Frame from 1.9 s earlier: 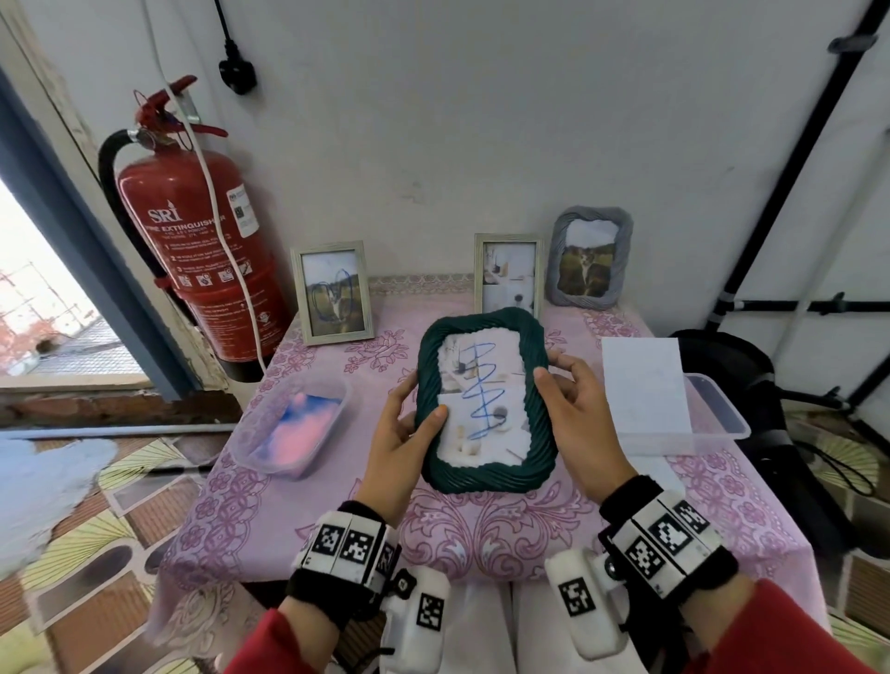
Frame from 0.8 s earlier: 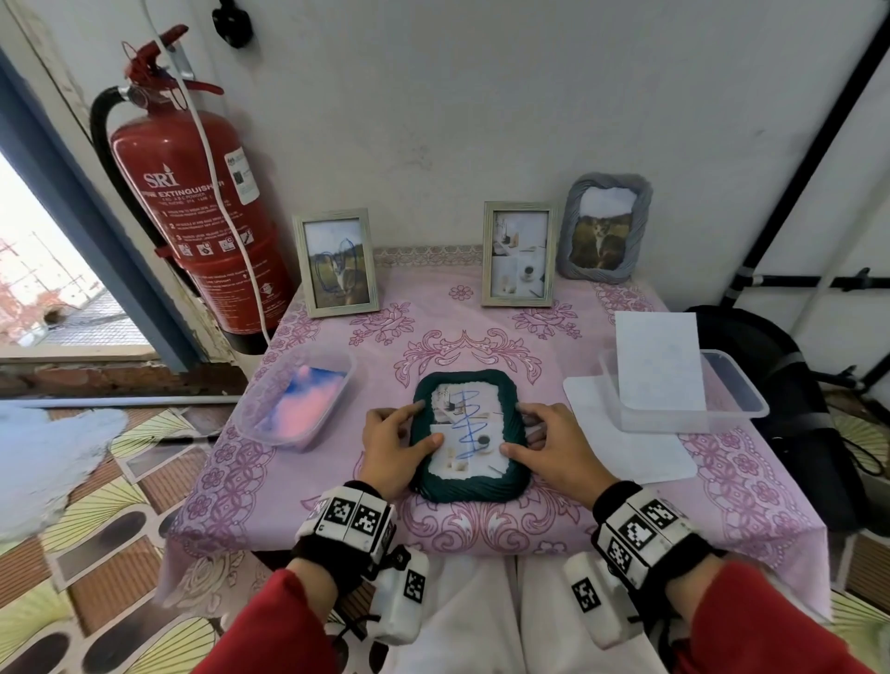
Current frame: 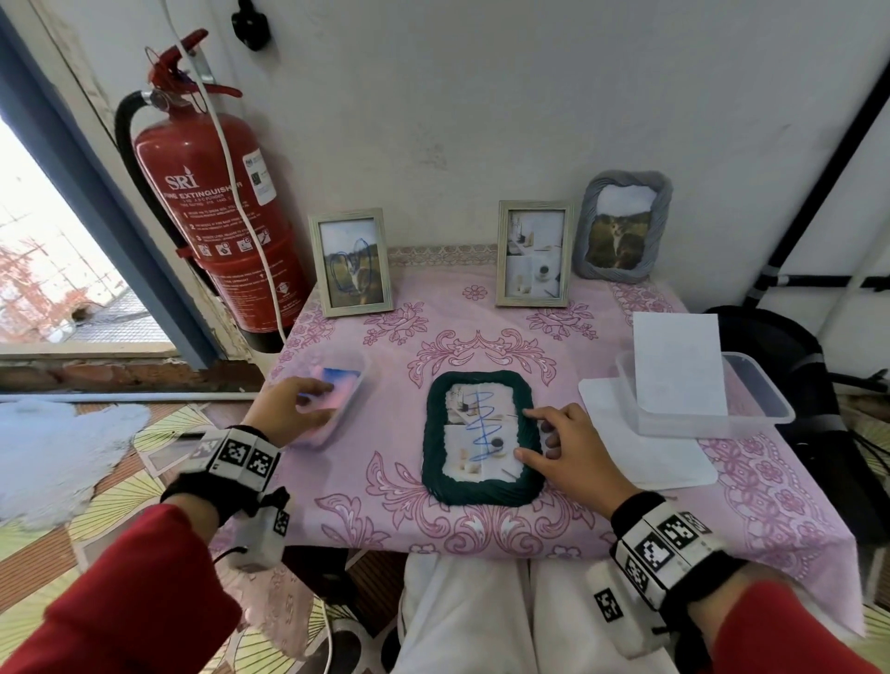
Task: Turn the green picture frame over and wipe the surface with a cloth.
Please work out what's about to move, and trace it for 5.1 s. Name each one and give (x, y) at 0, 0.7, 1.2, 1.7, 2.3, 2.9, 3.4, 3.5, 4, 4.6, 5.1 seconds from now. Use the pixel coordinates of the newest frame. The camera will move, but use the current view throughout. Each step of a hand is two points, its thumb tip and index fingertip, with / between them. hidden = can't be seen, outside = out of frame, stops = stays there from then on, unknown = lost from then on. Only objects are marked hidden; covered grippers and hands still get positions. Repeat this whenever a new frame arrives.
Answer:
pink and blue cloth: (328, 396) (321, 356) (472, 389) (479, 423) (470, 410) (480, 458) (475, 417) (471, 430) (497, 414) (501, 441) (474, 421)
left hand: (331, 412)/(330, 388) (316, 374)/(314, 351) (475, 396)/(469, 377) (485, 444)/(471, 373) (450, 483)/(446, 386) (452, 485)/(448, 387) stops
right hand: (516, 448)/(523, 406) (517, 447)/(524, 407) (516, 447)/(523, 407) (518, 444)/(523, 407) (476, 422)/(470, 407) (496, 467)/(488, 475) (496, 411)/(483, 417) (489, 429)/(476, 434) (512, 416)/(498, 424) (515, 434)/(503, 444) (493, 421)/(484, 428)

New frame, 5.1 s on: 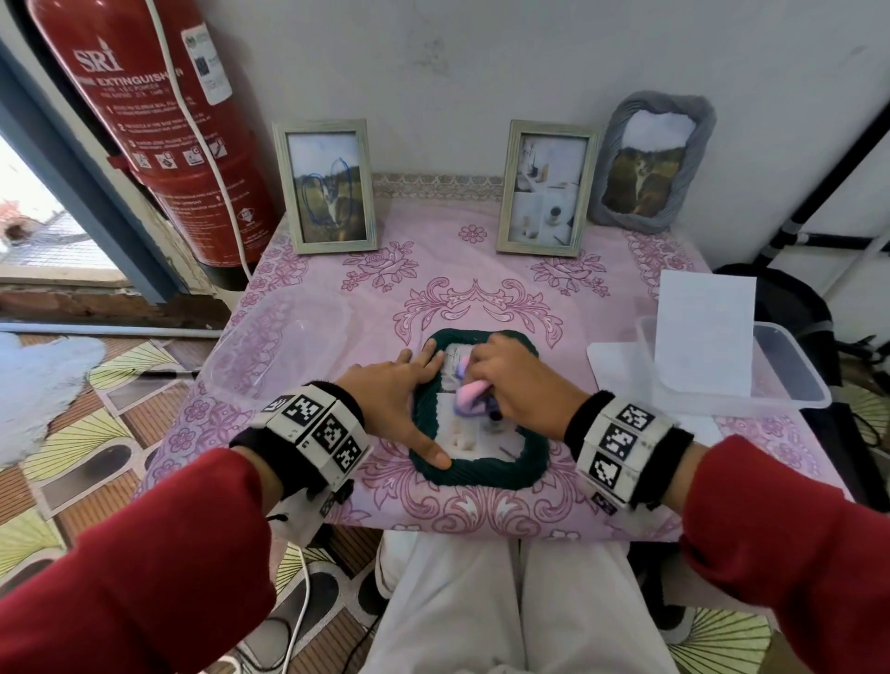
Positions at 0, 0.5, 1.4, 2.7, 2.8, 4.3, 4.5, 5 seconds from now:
pink and blue cloth: (470, 389) (502, 394) (495, 434) (484, 374) (470, 371) (484, 369) (462, 408) (509, 409)
right hand: (491, 388)/(480, 395) (519, 390)/(494, 395) (516, 439)/(485, 435) (507, 373)/(490, 381) (495, 375)/(480, 381) (507, 371)/(491, 376) (480, 419)/(464, 421) (528, 422)/(493, 409)

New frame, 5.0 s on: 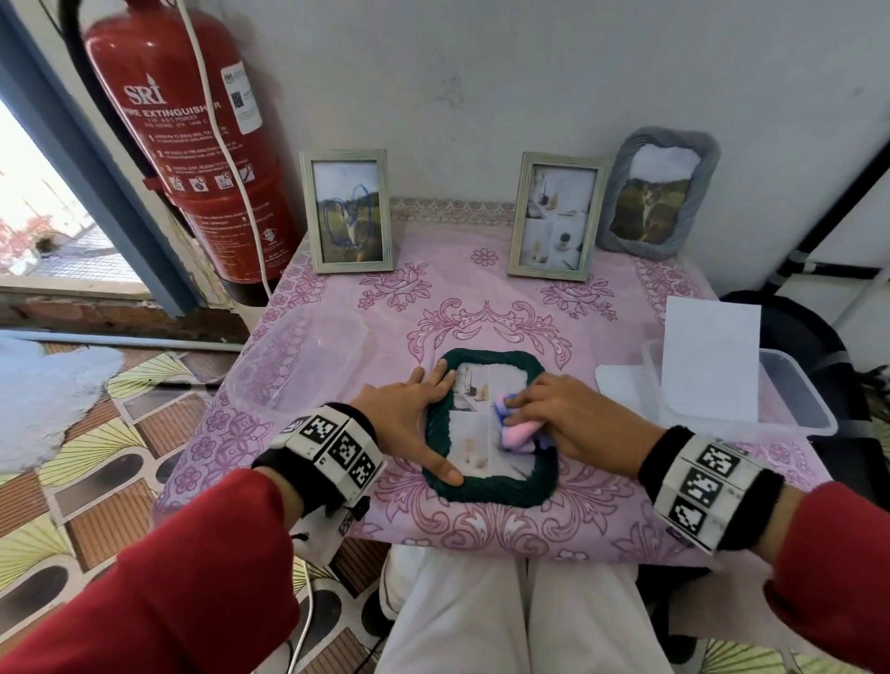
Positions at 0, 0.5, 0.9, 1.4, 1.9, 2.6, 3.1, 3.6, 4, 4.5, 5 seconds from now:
pink and blue cloth: (517, 428) (508, 406) (505, 401) (505, 408) (513, 420) (507, 416) (311, 325) (309, 370) (322, 388) (319, 392) (319, 400)
left hand: (454, 481)/(456, 370) (457, 481)/(455, 371) (471, 472)/(460, 378) (486, 376)/(480, 380) (488, 401)/(485, 399) (474, 403)/(499, 376) (327, 339)/(309, 272) (304, 368)/(315, 324) (323, 386)/(322, 346) (338, 395)/(348, 354) (341, 377)/(339, 342)
right hand: (536, 441)/(502, 427) (516, 414)/(491, 401) (519, 399)/(539, 363) (519, 398)/(526, 368) (521, 369)/(516, 366) (535, 358)/(534, 349) (524, 410)/(539, 370) stops

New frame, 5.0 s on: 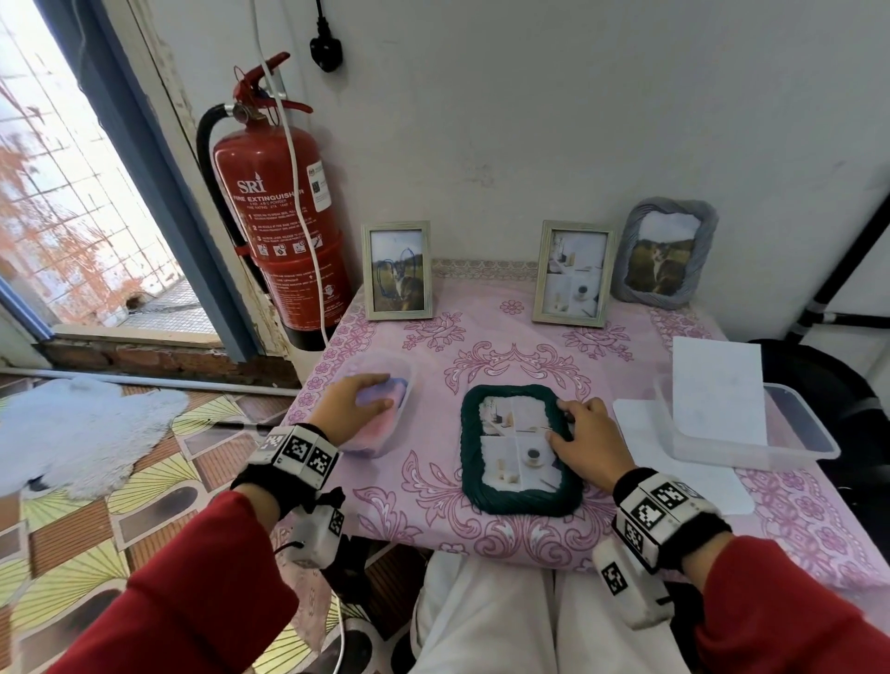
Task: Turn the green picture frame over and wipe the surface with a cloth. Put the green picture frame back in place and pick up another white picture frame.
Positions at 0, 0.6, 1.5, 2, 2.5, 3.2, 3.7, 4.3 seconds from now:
green woven picture frame: (519, 449) (518, 447) (530, 402) (520, 368) (503, 303) (483, 217) (474, 220) (481, 228)
pink and blue cloth: (378, 409) (376, 391) stops
left hand: (390, 400)/(388, 372) (476, 431)/(464, 405) (493, 383)/(481, 345) (473, 342)/(470, 308) (459, 289)/(455, 258) (452, 205)/(448, 179) (444, 211)/(445, 189) (455, 220)/(455, 197)
right hand: (547, 432)/(560, 399) (549, 434)/(569, 407) (572, 373)/(572, 362) (565, 343)/(563, 330) (546, 279)/(542, 274) (511, 206)/(510, 203) (499, 213)/(499, 209) (506, 225)/(511, 213)

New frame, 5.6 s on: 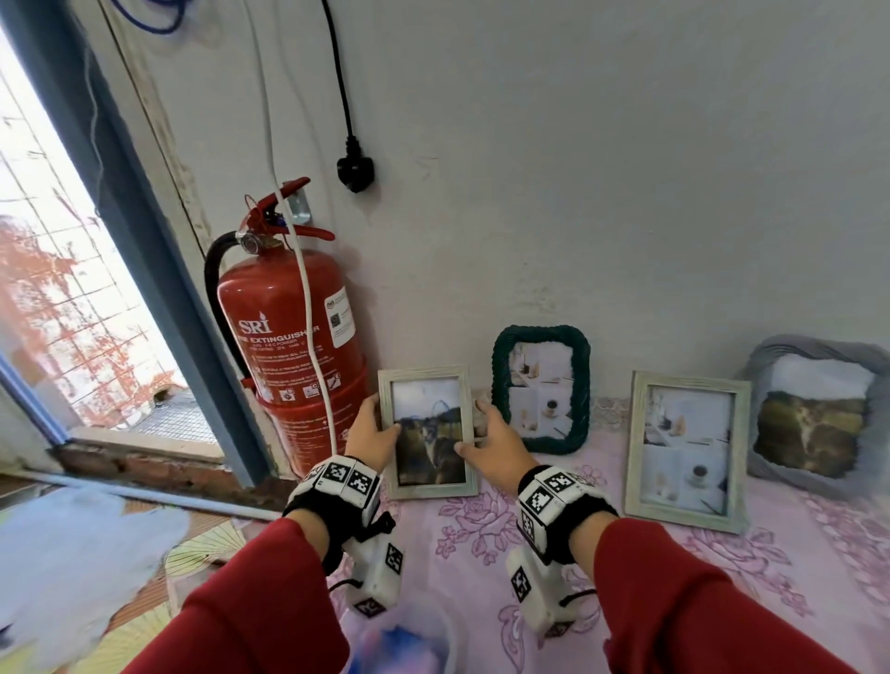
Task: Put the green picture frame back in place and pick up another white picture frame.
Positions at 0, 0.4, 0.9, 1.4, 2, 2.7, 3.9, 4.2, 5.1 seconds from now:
white picture frame with cat photo: (428, 432) (438, 435) (518, 475) (667, 652) outside outside outside outside outside
left hand: (399, 427)/(381, 396) (398, 418)/(384, 385) (463, 434)/(446, 378) (564, 565)/(544, 482) outside outside/(614, 671) outside outside outside
right hand: (457, 445)/(476, 401) (480, 426)/(486, 404) (587, 451)/(579, 420) (765, 600)/(724, 555) outside outside outside outside outside

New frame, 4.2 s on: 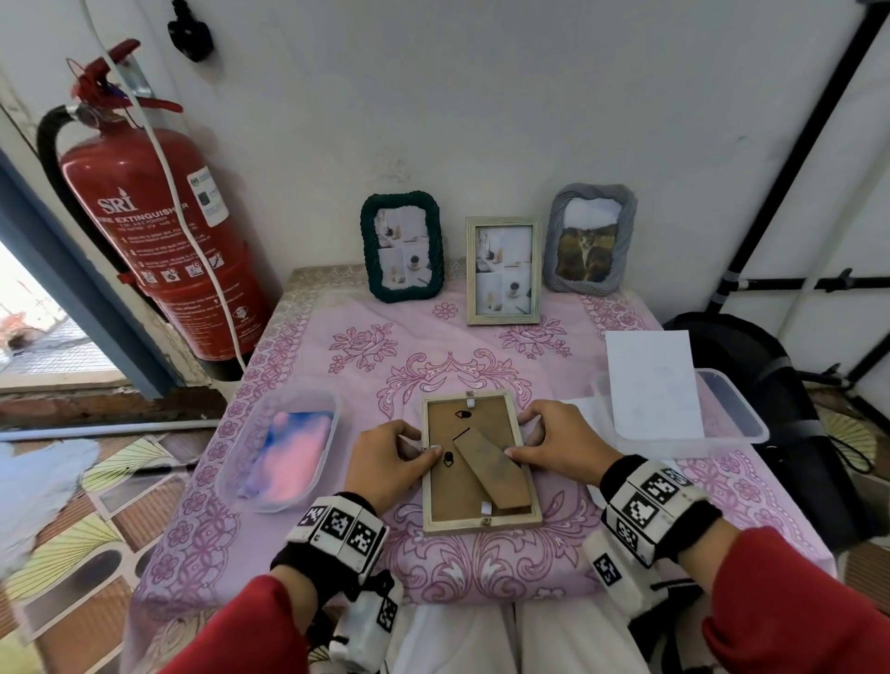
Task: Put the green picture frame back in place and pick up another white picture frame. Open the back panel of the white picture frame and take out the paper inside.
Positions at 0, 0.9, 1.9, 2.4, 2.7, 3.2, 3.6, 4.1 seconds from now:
left hand: (440, 447)/(420, 440) (428, 439)/(418, 444) (430, 435)/(417, 446) (461, 460)/(455, 444) (468, 535)/(481, 484) (469, 531)/(494, 494) (467, 531)/(484, 490) (464, 534)/(466, 508)
right hand: (505, 451)/(516, 424) (514, 438)/(521, 423) (513, 433)/(523, 424) (519, 392)/(504, 383) (471, 399)/(478, 383) (460, 402)/(478, 391) (471, 401)/(475, 390) (483, 400)/(479, 390)

